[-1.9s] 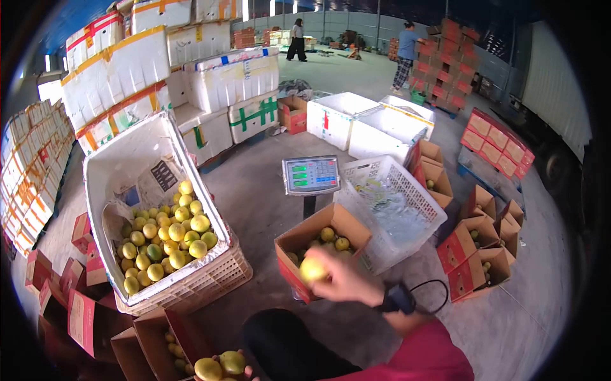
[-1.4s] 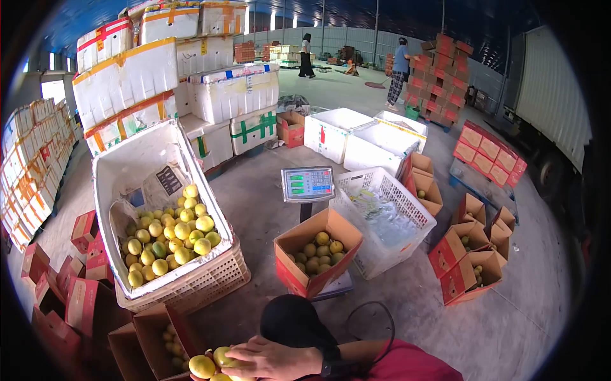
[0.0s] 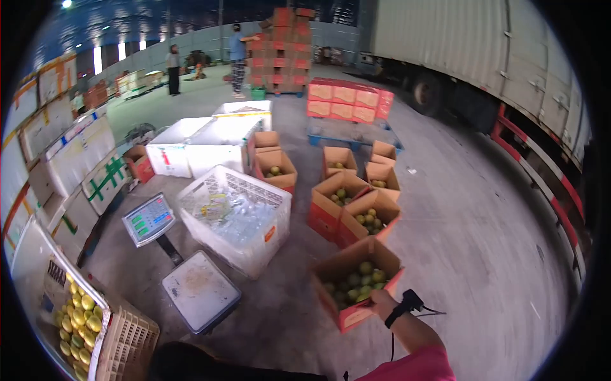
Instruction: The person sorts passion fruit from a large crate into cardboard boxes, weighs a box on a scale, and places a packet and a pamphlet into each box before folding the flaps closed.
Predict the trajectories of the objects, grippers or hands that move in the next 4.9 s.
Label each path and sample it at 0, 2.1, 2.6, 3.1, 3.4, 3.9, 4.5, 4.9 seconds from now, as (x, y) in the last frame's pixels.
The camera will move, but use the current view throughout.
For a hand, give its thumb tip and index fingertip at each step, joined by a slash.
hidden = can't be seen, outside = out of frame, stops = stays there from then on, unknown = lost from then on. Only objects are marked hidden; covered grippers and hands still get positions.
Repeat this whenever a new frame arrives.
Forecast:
red cardboard box of passion fruit: (357, 284) (379, 265) stops
yellow passion fruit: hidden hidden hidden hidden hidden hidden (100, 318) (153, 238)

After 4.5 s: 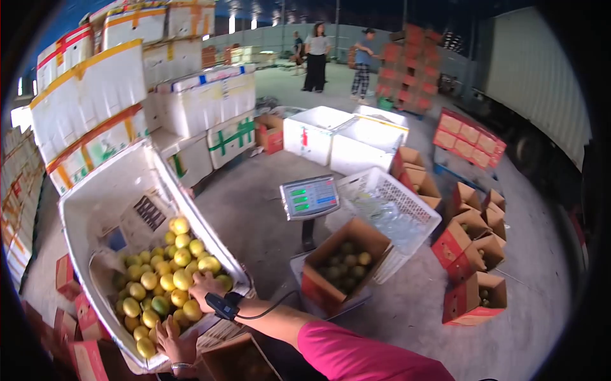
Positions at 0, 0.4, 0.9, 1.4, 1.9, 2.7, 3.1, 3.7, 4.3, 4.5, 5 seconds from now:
red cardboard box of passion fruit: (346, 264) (346, 264) (346, 264) (345, 262) (405, 295) (426, 304) (442, 284) (448, 288) stops
white plastic basket: (387, 217) (387, 217) (387, 217) (387, 217) (387, 217) (387, 217) (387, 217) (388, 207) (378, 208) stops
yellow passion fruit: (202, 283) (345, 222) (359, 244) hidden hidden hidden hidden hidden hidden hidden hidden
left hand: (197, 337)/(169, 319) (199, 336)/(172, 316) (238, 325)/(226, 310) (327, 283)/(314, 286) (393, 306)/(393, 310) (420, 314)/(411, 319) (410, 284)/(405, 279) (274, 330)/(268, 325) outside unknown
right hand: (203, 299)/(196, 294) (345, 238)/(347, 224) (411, 294)/(407, 297) (363, 275)/(361, 275) (436, 297)/(433, 292) (457, 300)/(456, 293) (470, 285)/(471, 278) (405, 242)/(407, 243) (269, 285)/(259, 279) (232, 320)/(222, 315) outside

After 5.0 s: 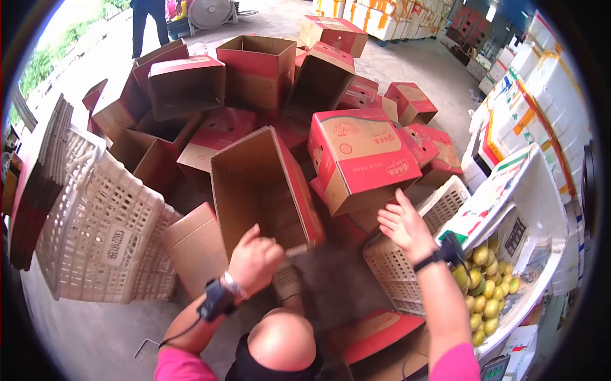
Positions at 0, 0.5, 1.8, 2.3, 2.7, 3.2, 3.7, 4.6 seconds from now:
empty red cardboard box: (265, 195) (237, 236) (319, 310) (319, 310) (319, 310) (330, 274) (365, 299) (346, 321)
empty red cardboard box: (363, 157) (356, 208) (375, 329) stops
empty red cardboard box: (196, 250) (196, 250) hidden hidden (220, 234) (238, 177) (289, 200) hidden
left hand: (274, 261)/(276, 257) (231, 273)/(228, 270) unknown
right hand: (400, 195)/(388, 208) (409, 232)/(400, 229) unknown

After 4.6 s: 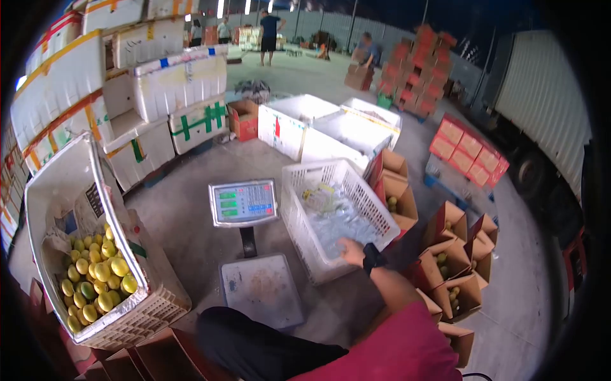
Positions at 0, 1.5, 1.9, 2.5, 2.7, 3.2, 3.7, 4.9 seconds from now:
bunch of clear spoon packets: hidden hidden hidden (367, 178) (262, 263) outside outside hidden

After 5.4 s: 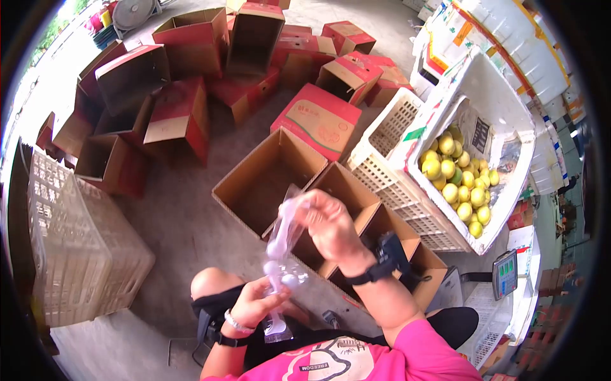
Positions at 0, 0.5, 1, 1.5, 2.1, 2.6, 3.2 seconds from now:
empty red cardboard box: (317, 121) (310, 120) (311, 131) (241, 111) (211, 165) stops
bunch of clear spoon packets: (282, 291) (173, 202) (208, 188) (217, 191) (187, 198) (167, 211) (160, 138)
left hand: (284, 294)/(286, 288) (184, 213)/(181, 208) (213, 199)/(214, 195) (223, 203)/(225, 199) (200, 212)/(197, 208) (162, 224)/(156, 207) (111, 161)/(101, 153)
right hand: (294, 216)/(286, 212) (325, 123)/(334, 115) (332, 114)/(340, 105) (278, 122)/(275, 122) (175, 181)/(175, 179) (168, 201)/(165, 192) (161, 121)/(166, 130)

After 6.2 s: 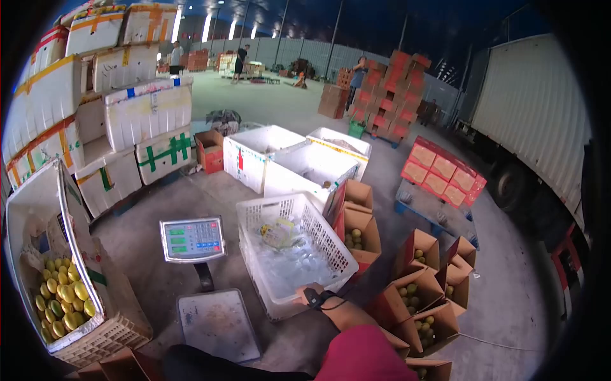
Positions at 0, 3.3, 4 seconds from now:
yellow printed pamphlets: (279, 233) hidden (313, 265)

